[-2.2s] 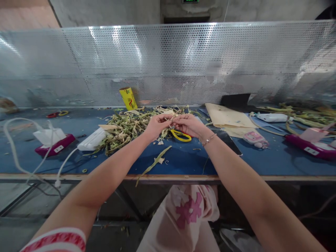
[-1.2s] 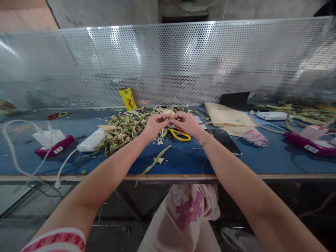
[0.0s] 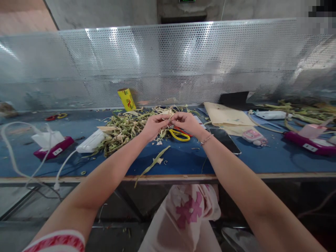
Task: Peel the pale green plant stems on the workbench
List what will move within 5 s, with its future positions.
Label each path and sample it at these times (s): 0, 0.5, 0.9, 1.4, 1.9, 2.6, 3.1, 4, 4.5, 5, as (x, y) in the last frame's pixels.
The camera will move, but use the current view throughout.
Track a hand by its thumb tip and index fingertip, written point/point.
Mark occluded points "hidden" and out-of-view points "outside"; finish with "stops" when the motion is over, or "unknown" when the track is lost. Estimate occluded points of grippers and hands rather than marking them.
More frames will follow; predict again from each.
left hand: (171, 121)/(171, 118) (171, 121)/(170, 118) (170, 121)/(169, 118) (170, 121)/(169, 119) (170, 121)/(169, 119) (170, 120)/(169, 119) (168, 117)/(167, 120) (165, 114)/(162, 116) (168, 116)/(165, 117) (169, 119)/(167, 117)

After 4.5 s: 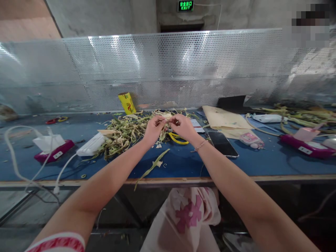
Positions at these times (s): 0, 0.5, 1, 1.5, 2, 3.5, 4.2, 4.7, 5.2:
left hand: (168, 120)/(165, 121) (169, 122)/(166, 121) (168, 122)/(166, 121) (169, 122)/(166, 122) (169, 124)/(164, 124) (168, 125)/(164, 125) (170, 124)/(166, 124) (170, 124)/(167, 123) (171, 127)/(167, 125)

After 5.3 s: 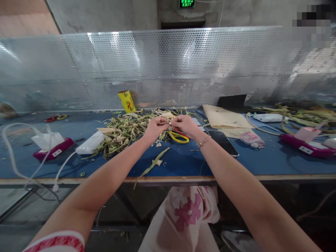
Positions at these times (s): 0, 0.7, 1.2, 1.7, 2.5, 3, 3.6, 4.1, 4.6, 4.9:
small pale green stem piece: (170, 122) (169, 123) (169, 123) (170, 125) (161, 121) (161, 122) (160, 122) (162, 121) stops
left hand: (171, 126)/(167, 124) (169, 126)/(167, 125) (170, 125)/(169, 124) (172, 126)/(170, 126) (165, 121)/(162, 121) (165, 122)/(161, 122) (164, 122)/(160, 122) (166, 122)/(160, 122) stops
right hand: (168, 124)/(172, 125) (170, 125)/(170, 127) (171, 126)/(171, 127) (171, 128)/(172, 129) (210, 139)/(212, 138) (209, 139)/(213, 136) (191, 125)/(192, 123) (165, 124)/(161, 123) (167, 121)/(166, 124) (167, 120)/(167, 122)

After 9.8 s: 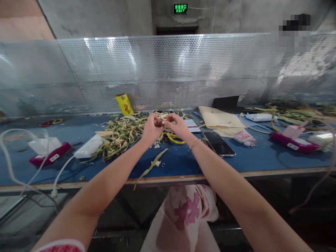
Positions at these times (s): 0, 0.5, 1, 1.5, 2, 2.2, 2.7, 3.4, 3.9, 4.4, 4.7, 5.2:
left hand: (163, 127)/(158, 121) (162, 124)/(156, 120) (163, 125)/(159, 123) (165, 127)/(159, 123) (165, 128)/(161, 125) (165, 127)/(160, 123) (166, 124)/(166, 125) (167, 126)/(166, 130) (165, 123)/(165, 125) stops
right hand: (164, 121)/(164, 121) (166, 120)/(168, 121) (167, 119)/(166, 123) (170, 115)/(169, 123) (170, 116)/(170, 123) (170, 115)/(170, 122) (170, 114)/(170, 121) (167, 116)/(169, 123) (170, 115)/(170, 122) (163, 119)/(166, 123) (161, 124)/(164, 124) (163, 125)/(167, 126)

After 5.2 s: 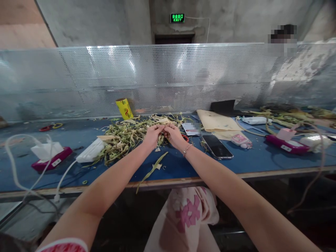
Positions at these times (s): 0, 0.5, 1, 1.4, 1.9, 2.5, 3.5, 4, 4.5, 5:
small pale green stem piece: (164, 126) (160, 125) (164, 125) (161, 126) (142, 119) (142, 120) (144, 123) (148, 123) stops
scissors with yellow and red handles: (172, 139) (172, 139) (172, 139) (172, 139) (173, 138) (174, 134) (172, 125) stops
left hand: (166, 126)/(163, 129) (162, 123)/(160, 126) (162, 122)/(159, 126) (162, 125)/(158, 125) (145, 119)/(141, 120) (144, 122)/(140, 121) (144, 122)/(144, 122) (146, 123)/(146, 122) (148, 124)/(148, 122) (149, 124)/(148, 123)
right hand: (164, 129)/(167, 130) (164, 126)/(165, 128) (169, 122)/(172, 123) (161, 132)/(161, 129) (178, 140)/(177, 139) (183, 136)/(176, 127) (174, 131)/(174, 119) (175, 129)/(172, 118) stops

